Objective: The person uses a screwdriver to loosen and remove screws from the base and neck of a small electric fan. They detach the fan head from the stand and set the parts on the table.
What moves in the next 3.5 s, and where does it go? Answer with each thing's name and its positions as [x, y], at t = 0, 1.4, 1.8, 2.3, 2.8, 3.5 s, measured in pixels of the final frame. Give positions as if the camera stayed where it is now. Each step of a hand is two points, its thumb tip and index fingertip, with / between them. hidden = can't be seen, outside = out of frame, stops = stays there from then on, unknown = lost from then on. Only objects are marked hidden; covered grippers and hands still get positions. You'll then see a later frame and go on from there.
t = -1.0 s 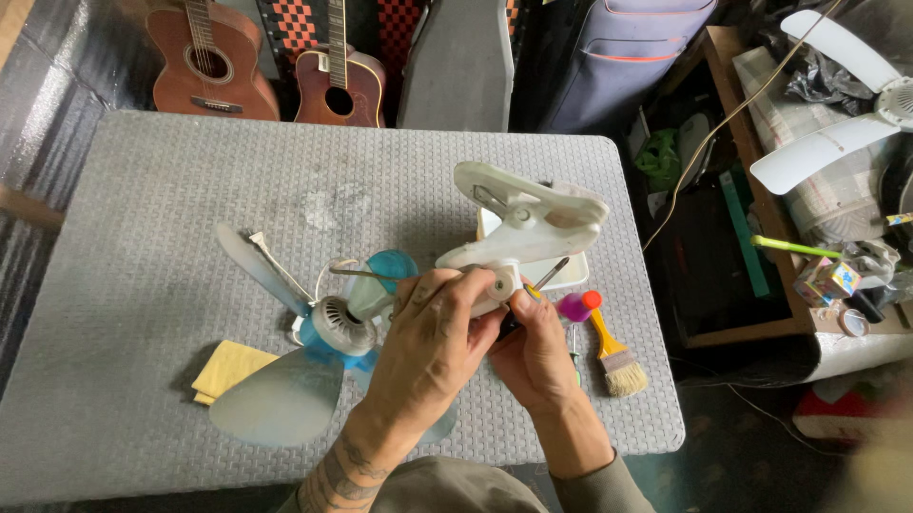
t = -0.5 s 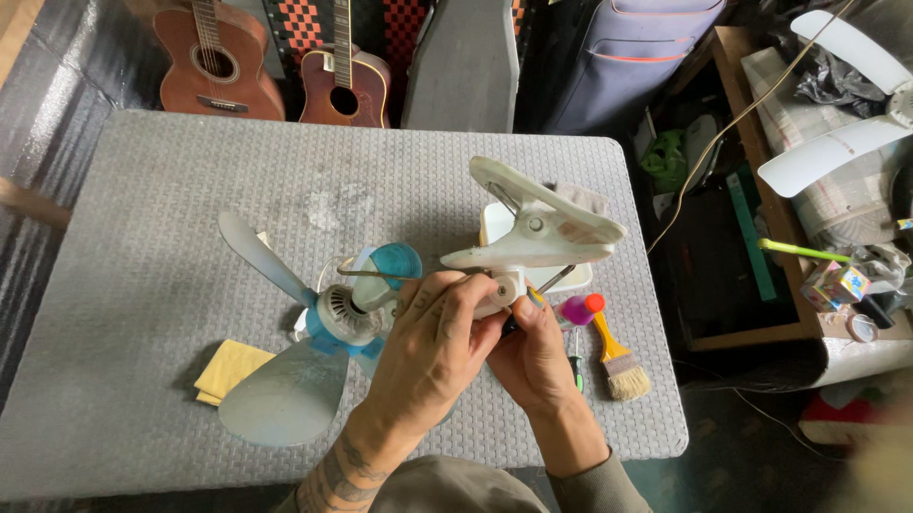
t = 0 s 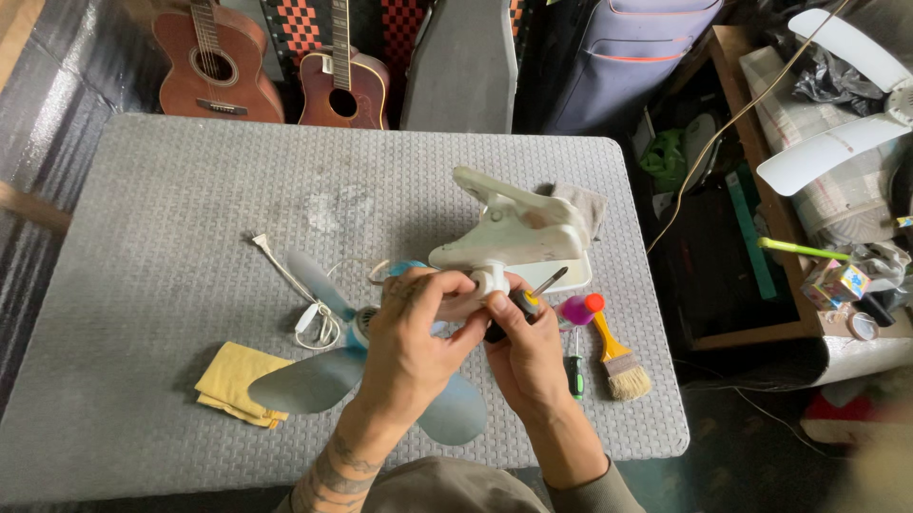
small white clip fan with blue blades: [425, 302] [431, 344] [420, 345] [416, 337] [399, 332] [372, 327]
screwdriver with black and yellow handle: [529, 301] [488, 269] [481, 278] [481, 273] stops
left hand: [485, 311]/[464, 283] [432, 286]/[405, 238] [441, 291]/[395, 231] [453, 299]/[393, 218] [446, 298]/[405, 215] [440, 296]/[439, 224]
right hand: [496, 296]/[484, 274] [472, 258]/[453, 263] [465, 255]/[446, 262] [467, 255]/[440, 258] [462, 256]/[437, 252] [458, 259]/[444, 249]

